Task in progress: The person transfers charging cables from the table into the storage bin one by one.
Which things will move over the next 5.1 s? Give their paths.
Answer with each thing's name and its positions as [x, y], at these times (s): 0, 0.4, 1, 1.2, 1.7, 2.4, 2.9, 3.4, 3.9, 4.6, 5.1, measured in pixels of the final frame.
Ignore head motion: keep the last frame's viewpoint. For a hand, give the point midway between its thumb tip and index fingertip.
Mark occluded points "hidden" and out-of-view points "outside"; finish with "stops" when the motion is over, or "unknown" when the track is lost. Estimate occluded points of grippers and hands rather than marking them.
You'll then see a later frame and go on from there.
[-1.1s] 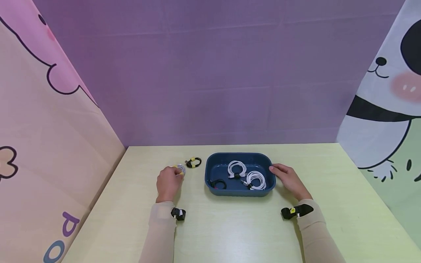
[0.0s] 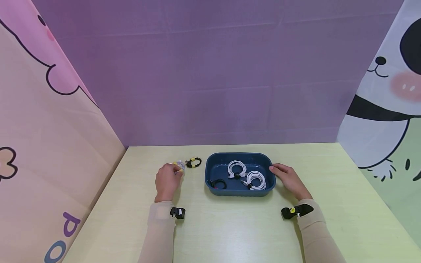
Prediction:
small white coiled cable with yellow ties: [179, 167] [180, 164] [180, 161] [180, 160] [183, 159] [185, 158] [188, 158] [191, 158] [193, 158] [197, 159] [199, 159]
left hand: [177, 169] [177, 168] [179, 165] [179, 165] [181, 164] [184, 163] [186, 163] [188, 163] [191, 164] [194, 164] [196, 165]

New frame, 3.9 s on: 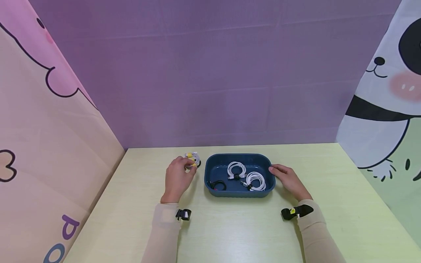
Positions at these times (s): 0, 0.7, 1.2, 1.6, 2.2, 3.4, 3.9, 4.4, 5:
small white coiled cable with yellow ties: [193, 159] [196, 160] [198, 160] [202, 160] [205, 161] [213, 163] [214, 164] [216, 164] [218, 165]
left hand: [190, 165] [194, 165] [196, 166] [198, 166] [200, 167] [207, 169] [208, 170] [210, 171] [212, 171]

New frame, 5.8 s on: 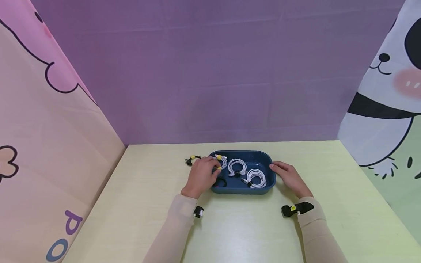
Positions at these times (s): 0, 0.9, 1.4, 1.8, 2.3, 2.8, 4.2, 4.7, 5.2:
left hand: [215, 168] [216, 169] [216, 170] [216, 169] [216, 170] [215, 170] [216, 166] [204, 153] [192, 157]

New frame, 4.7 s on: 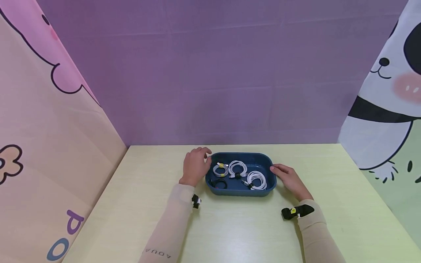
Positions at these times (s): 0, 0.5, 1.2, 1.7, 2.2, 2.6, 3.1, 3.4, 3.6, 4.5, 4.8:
left hand: [205, 155] [193, 158] [190, 163] stops

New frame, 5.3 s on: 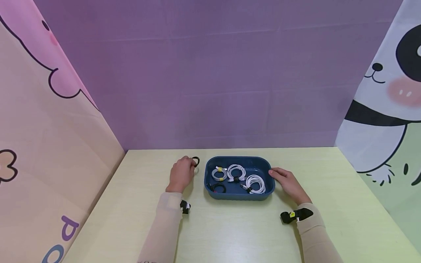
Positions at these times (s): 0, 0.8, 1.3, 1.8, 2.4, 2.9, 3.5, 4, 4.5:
black coiled cable with yellow ties: [194, 161] [194, 160] [196, 160] [199, 159] [204, 160] [209, 161] [214, 162] [218, 164] [223, 168]
left hand: [189, 165] [190, 164] [192, 165] [196, 164] [200, 165] [204, 166] [209, 168] [213, 170] [218, 172]

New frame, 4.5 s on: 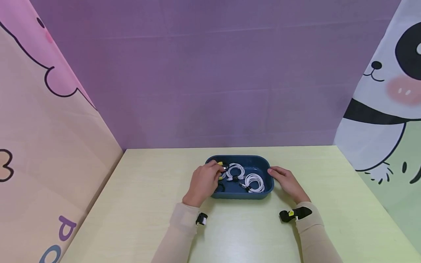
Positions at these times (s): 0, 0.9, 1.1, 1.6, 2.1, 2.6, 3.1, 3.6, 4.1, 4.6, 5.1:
black coiled cable with yellow ties: [222, 167] [230, 173] [231, 174] [233, 175] [235, 179] [235, 181] [236, 183] stops
left hand: [217, 171] [223, 176] [224, 176] [225, 177] [227, 179] [228, 181] [229, 184] [229, 186] [228, 187] [227, 176] [203, 159]

